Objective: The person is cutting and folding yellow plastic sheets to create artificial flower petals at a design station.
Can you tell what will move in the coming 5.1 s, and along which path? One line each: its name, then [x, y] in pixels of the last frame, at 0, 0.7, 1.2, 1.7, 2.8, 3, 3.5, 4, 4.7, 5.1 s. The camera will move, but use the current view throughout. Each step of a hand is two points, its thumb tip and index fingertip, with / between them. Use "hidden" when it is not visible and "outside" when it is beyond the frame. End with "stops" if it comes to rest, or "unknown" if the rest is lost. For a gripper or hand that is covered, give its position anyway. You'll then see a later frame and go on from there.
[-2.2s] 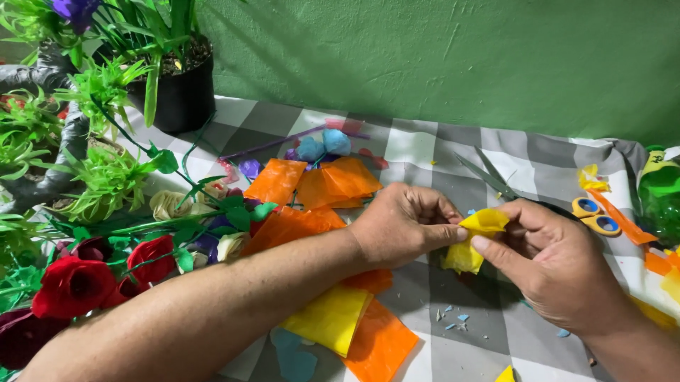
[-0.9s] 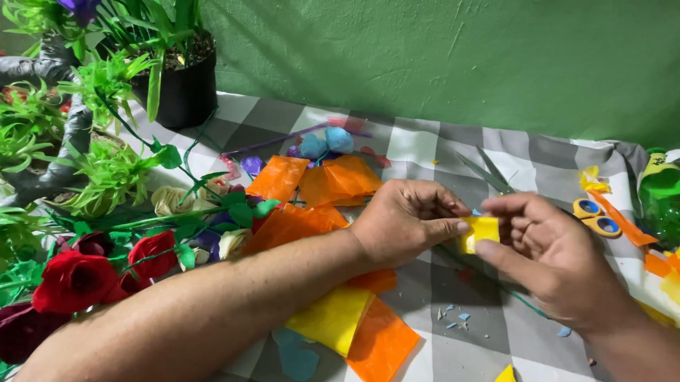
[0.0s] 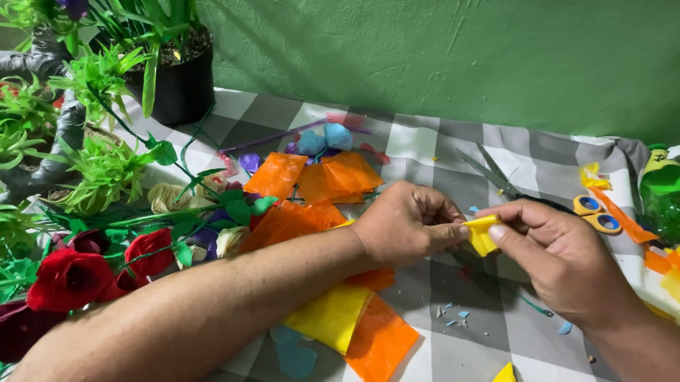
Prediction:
small folded yellow plastic piece: [481, 233] [483, 231] [476, 238] [484, 231] [471, 222] [474, 237] [494, 227] [482, 229] [480, 233] [472, 241]
left hand: [470, 230]/[465, 234] [467, 229]/[464, 225] [464, 230]/[462, 225] [461, 237]/[475, 208] [461, 232]/[473, 200] [464, 239]/[479, 204] [470, 212]/[453, 221] [467, 231]/[471, 227] [469, 231]/[462, 230] [468, 231]/[466, 225]
right hand: [494, 231]/[474, 222] [482, 238]/[474, 229] [492, 243]/[479, 241] [491, 231]/[476, 210] [519, 250]/[504, 182] [492, 258]/[491, 191] [498, 238]/[487, 238] [498, 237]/[477, 243] [479, 233]/[464, 218] [477, 237]/[475, 223]

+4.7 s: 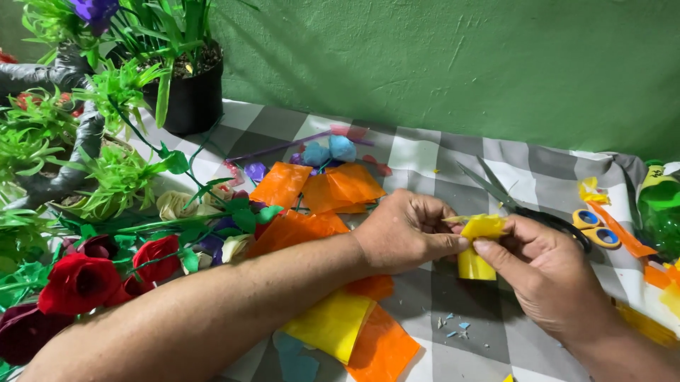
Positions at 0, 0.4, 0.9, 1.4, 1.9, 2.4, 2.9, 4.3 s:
small folded yellow plastic piece: [479, 244] [472, 253] [472, 257] [472, 257] [473, 251] [479, 247] [470, 253] [473, 217]
left hand: [468, 242]/[462, 241] [467, 243]/[466, 237] [462, 244]/[464, 240] [469, 248]/[464, 243] [464, 241]/[468, 228] [467, 242]/[464, 231] [465, 252]/[465, 241] [465, 232]/[450, 236]
right hand: [478, 244]/[464, 229] [477, 249]/[475, 234] [492, 261]/[474, 258] [498, 265]/[473, 265] [504, 258]/[483, 245] [476, 250]/[474, 240] [489, 259]/[475, 260] [620, 211]/[612, 197]

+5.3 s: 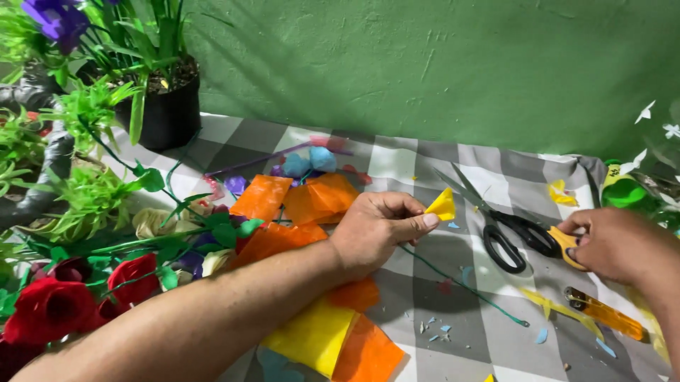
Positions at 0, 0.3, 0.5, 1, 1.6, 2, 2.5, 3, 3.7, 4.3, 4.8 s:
small folded yellow plastic piece: [442, 206] [444, 206] [448, 209] [462, 226] [461, 226] [467, 241] [450, 218] [422, 184] [432, 190] [425, 191] [428, 195]
yellow and blue handled scissors: [567, 245] [571, 222] [554, 198] [502, 241] [497, 219] [500, 241] [480, 236] [457, 256] [449, 258] [444, 256] [444, 254]
left hand: [438, 220]/[432, 227] [438, 220]/[433, 226] [442, 224]/[438, 227] [454, 238]/[447, 243] [453, 239]/[445, 245] [460, 260]/[449, 260] [446, 228]/[437, 238] [422, 196]/[418, 203] [430, 204]/[427, 212] [426, 203]/[422, 215] [430, 208]/[428, 216]
right hand: [590, 246]/[561, 239] [586, 237]/[576, 223] [561, 218]/[544, 197] [511, 279]/[488, 221] [493, 261]/[487, 209] [471, 246]/[474, 257] [485, 255]/[467, 236] [456, 281]/[445, 258] [439, 284]/[435, 265] [448, 284]/[436, 277] [442, 278]/[428, 262]

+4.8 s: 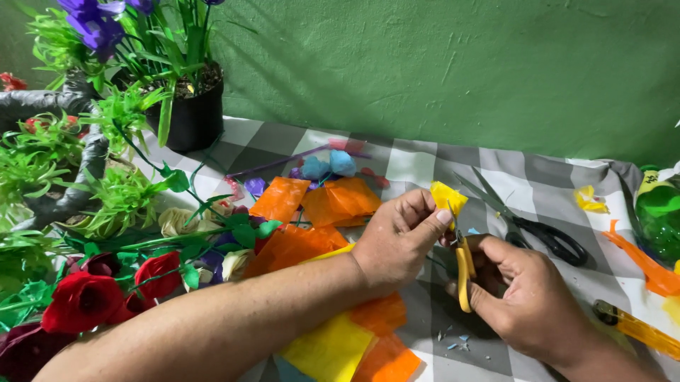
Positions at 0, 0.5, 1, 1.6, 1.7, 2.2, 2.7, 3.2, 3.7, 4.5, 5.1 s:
small folded yellow plastic piece: [447, 199] [447, 200] [453, 209] [453, 209] [455, 212] [456, 227] [456, 242] [455, 251] [452, 238] stops
yellow and blue handled scissors: [463, 260] [471, 258] [475, 264] [478, 265] [478, 268] [491, 275] [500, 285] [505, 290] [535, 234] [533, 229] [533, 229]
yellow plastic offcut: hidden hidden hidden hidden hidden hidden hidden hidden [461, 245] [476, 247] [484, 221]
left hand: [449, 212]/[447, 221] [451, 215]/[441, 220] [456, 220]/[452, 228] [453, 217]/[451, 225] [454, 220]/[449, 230] [458, 233]/[448, 239] [459, 248]/[446, 251] [462, 258]/[446, 261] [456, 233]/[442, 238] stops
right hand: [461, 285]/[447, 267] [474, 285]/[462, 278] [464, 296]/[456, 266] [466, 294]/[463, 274] [465, 296]/[459, 269] [485, 307]/[499, 299] [498, 320]/[499, 310] [502, 326]/[501, 312] [552, 253]/[541, 224] [503, 265]/[469, 237] [506, 236]/[491, 230]

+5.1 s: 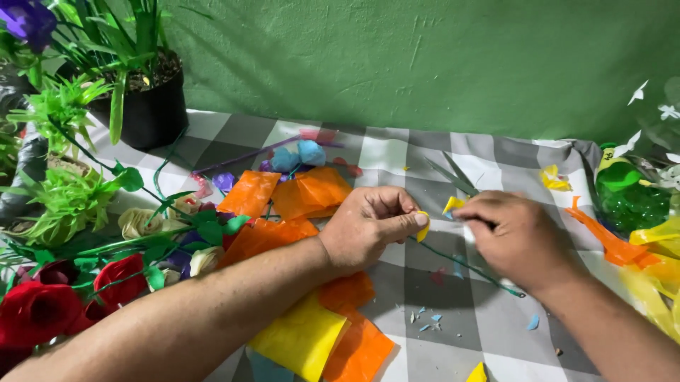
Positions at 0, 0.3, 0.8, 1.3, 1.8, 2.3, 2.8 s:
small folded yellow plastic piece: [422, 225] [432, 226] [441, 238] [447, 233] [440, 233] [445, 236] [467, 331]
yellow plastic offcut: [454, 205] [484, 202] [554, 195] stops
left hand: [426, 218]/[414, 226] [433, 224]/[431, 228] [438, 241]/[440, 235] [438, 244]/[447, 234] [433, 235]/[430, 240] [435, 243]/[431, 243] [410, 199]/[431, 217]
right hand: [476, 219]/[462, 214] [567, 177]/[561, 155] [449, 248]/[439, 256] [444, 247]/[433, 258] [455, 242]/[435, 252] [448, 245]/[448, 258] [464, 327]/[486, 338]

